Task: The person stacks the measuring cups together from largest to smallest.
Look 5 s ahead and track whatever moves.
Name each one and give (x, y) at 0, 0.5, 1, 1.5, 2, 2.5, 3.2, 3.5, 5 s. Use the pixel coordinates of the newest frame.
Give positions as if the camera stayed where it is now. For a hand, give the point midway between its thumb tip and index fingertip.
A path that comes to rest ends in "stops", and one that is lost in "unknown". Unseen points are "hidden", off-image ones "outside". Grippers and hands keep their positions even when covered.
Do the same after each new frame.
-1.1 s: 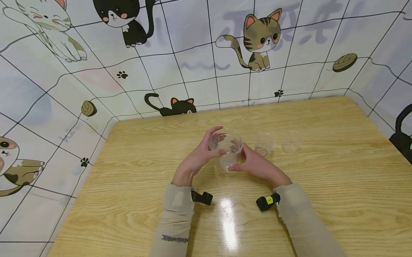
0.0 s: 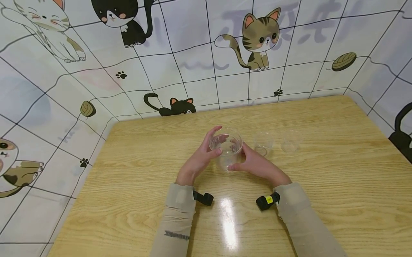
left hand: (224, 137) (223, 141) (226, 146) stops

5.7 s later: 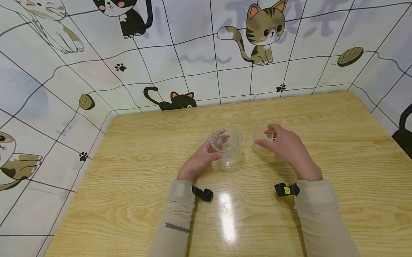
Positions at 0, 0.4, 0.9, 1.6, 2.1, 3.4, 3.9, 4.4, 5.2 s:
small clear plastic measuring cup: (263, 138) (263, 132) (260, 125) (254, 121) (248, 123) (237, 133) (234, 135) stops
right hand: (265, 133) (264, 128) (264, 122) (257, 120) (251, 123) (239, 133) (237, 135) stops

